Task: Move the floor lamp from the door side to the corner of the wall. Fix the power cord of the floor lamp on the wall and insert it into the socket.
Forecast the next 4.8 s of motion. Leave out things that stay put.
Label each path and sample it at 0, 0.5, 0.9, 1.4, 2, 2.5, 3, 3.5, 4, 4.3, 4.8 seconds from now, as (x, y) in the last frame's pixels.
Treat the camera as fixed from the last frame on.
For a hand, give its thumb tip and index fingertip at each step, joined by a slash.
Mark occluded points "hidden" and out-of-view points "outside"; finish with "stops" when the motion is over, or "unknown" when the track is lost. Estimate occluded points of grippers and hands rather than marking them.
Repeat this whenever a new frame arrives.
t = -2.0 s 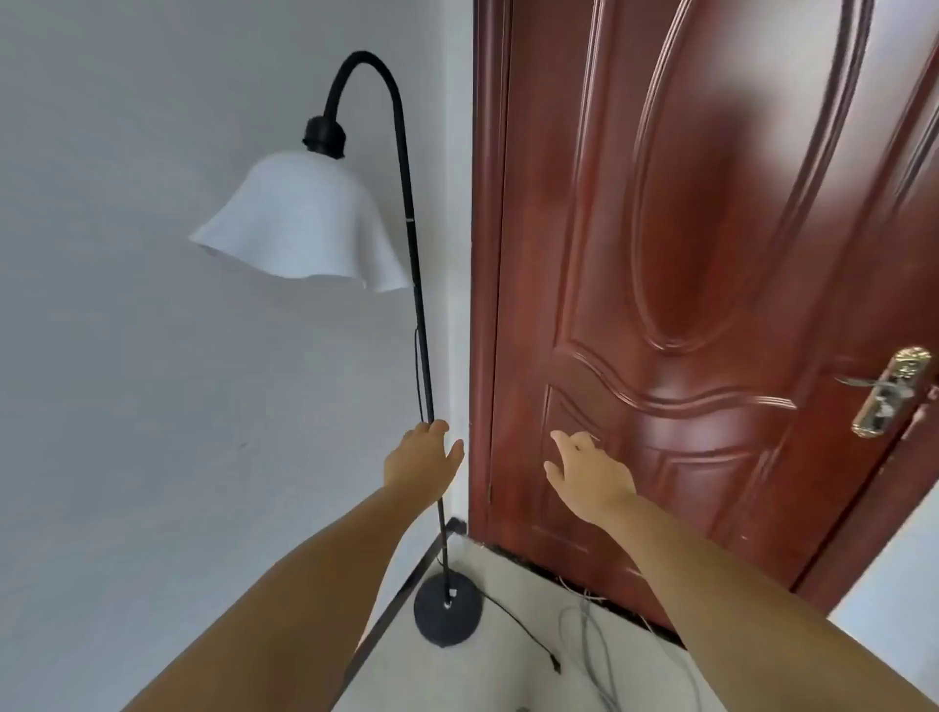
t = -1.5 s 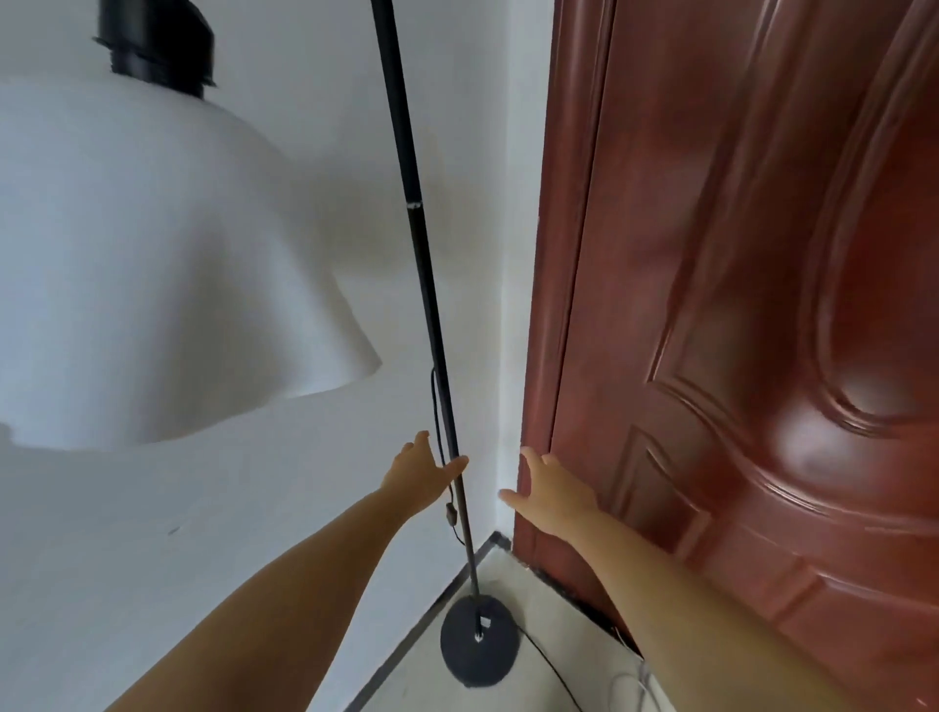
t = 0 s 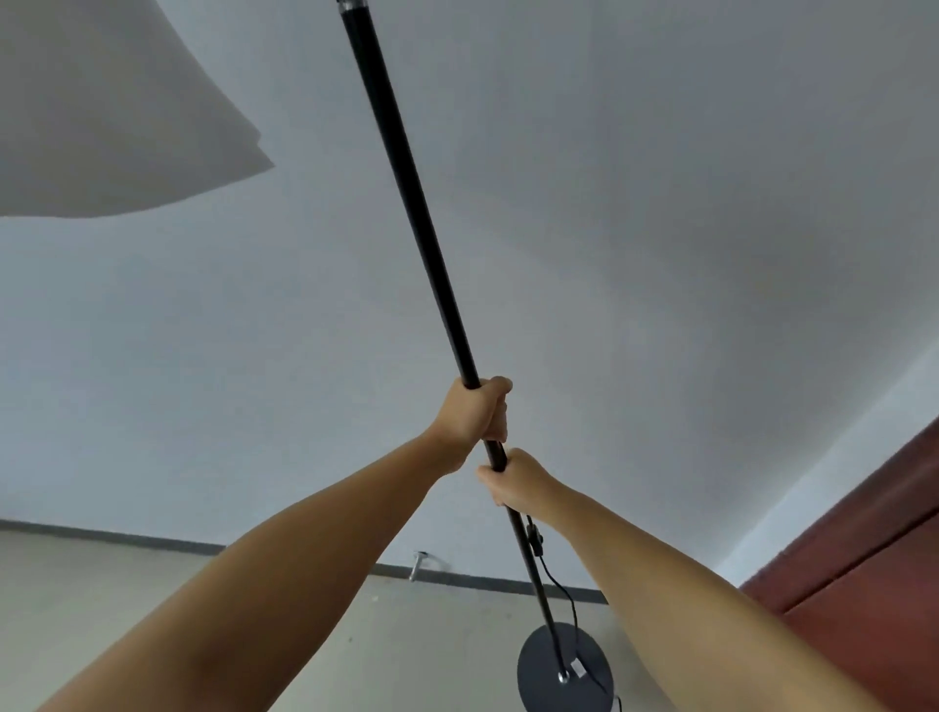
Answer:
black floor lamp with white shade: (456, 338) (33, 389) outside outside outside outside outside outside outside outside outside
black power cord with inline switch: (566, 595) (223, 682) (6, 643) outside outside outside outside outside outside outside outside
left hand: (505, 394)/(482, 405) (52, 451)/outside outside outside outside outside outside outside outside outside outside
right hand: (483, 473)/(497, 485) (91, 553)/(96, 564) outside outside outside outside outside outside outside outside outside

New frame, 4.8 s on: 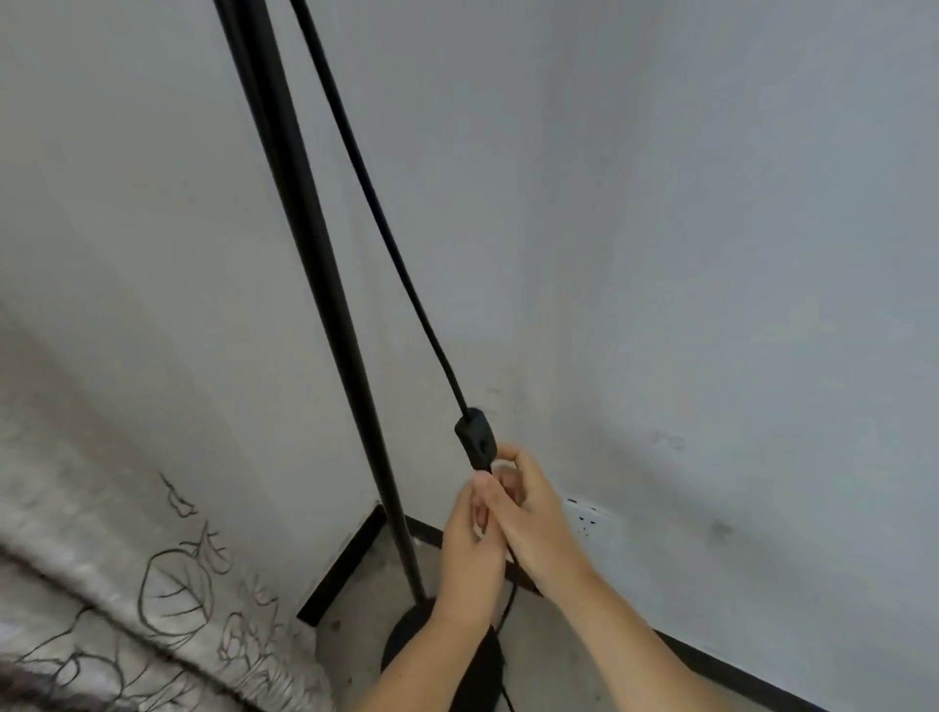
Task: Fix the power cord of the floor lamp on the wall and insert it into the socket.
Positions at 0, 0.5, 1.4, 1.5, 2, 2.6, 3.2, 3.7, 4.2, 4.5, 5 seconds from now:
black power cord with inline switch: (506, 543) (522, 462) (536, 449) (555, 456) (634, 443) (640, 441) (525, 449) (515, 420) (516, 428) (540, 451) (593, 433)
left hand: (504, 489)/(517, 472) (455, 436)/(471, 452) (480, 411)/(481, 412) (482, 413)/(483, 412) (584, 433)/(587, 438) (617, 443)/(621, 440) (511, 454)/(516, 443) (481, 405)/(485, 424) (482, 403)/(487, 425) (488, 409)/(496, 426) (491, 410)/(496, 413)
right hand: (469, 478)/(469, 461) (546, 469)/(535, 476) (547, 466)/(536, 484) (587, 483)/(578, 496) (692, 461)/(671, 470) (675, 453)/(656, 464) (534, 447)/(531, 451) (532, 417)/(529, 426) (528, 427)/(532, 441) (557, 474)/(551, 494) (667, 458)/(664, 473)

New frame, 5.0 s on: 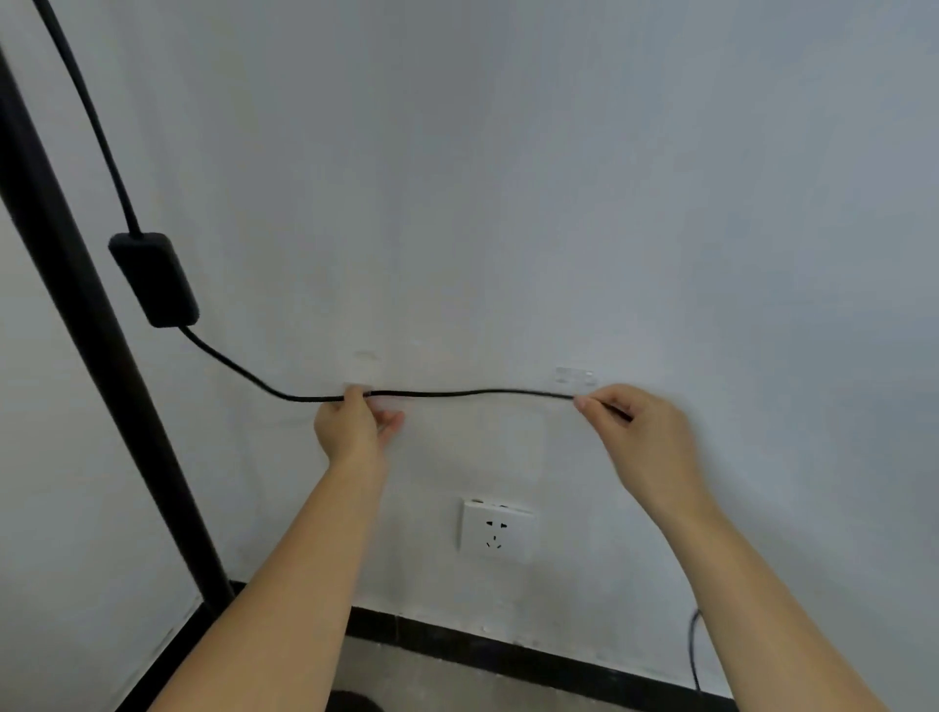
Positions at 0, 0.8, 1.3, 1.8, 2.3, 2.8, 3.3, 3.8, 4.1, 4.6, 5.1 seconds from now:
black power cord with inline switch: (491, 391) (511, 379) (508, 380) (512, 378) (530, 375) (535, 370) (548, 359) (549, 354) (551, 355) (546, 362) (532, 371)
left hand: (366, 390)/(371, 392) (356, 382)/(366, 400) (362, 384)/(367, 399) (360, 383)/(368, 401) (355, 380)/(359, 400) (506, 596)/(523, 604) (515, 603)/(519, 626) (510, 611)/(521, 620) (514, 603)/(518, 620) (510, 605)/(502, 609) (457, 570)/(456, 524)
right hand: (579, 396)/(579, 417) (608, 396)/(595, 427) (683, 510)/(664, 514) (648, 517)/(622, 519) (599, 519)/(577, 532) (531, 556)/(517, 565) (552, 577)/(544, 587) (578, 586)/(568, 606) (591, 595)/(589, 622) (610, 615)/(607, 635) (619, 592)/(635, 604)

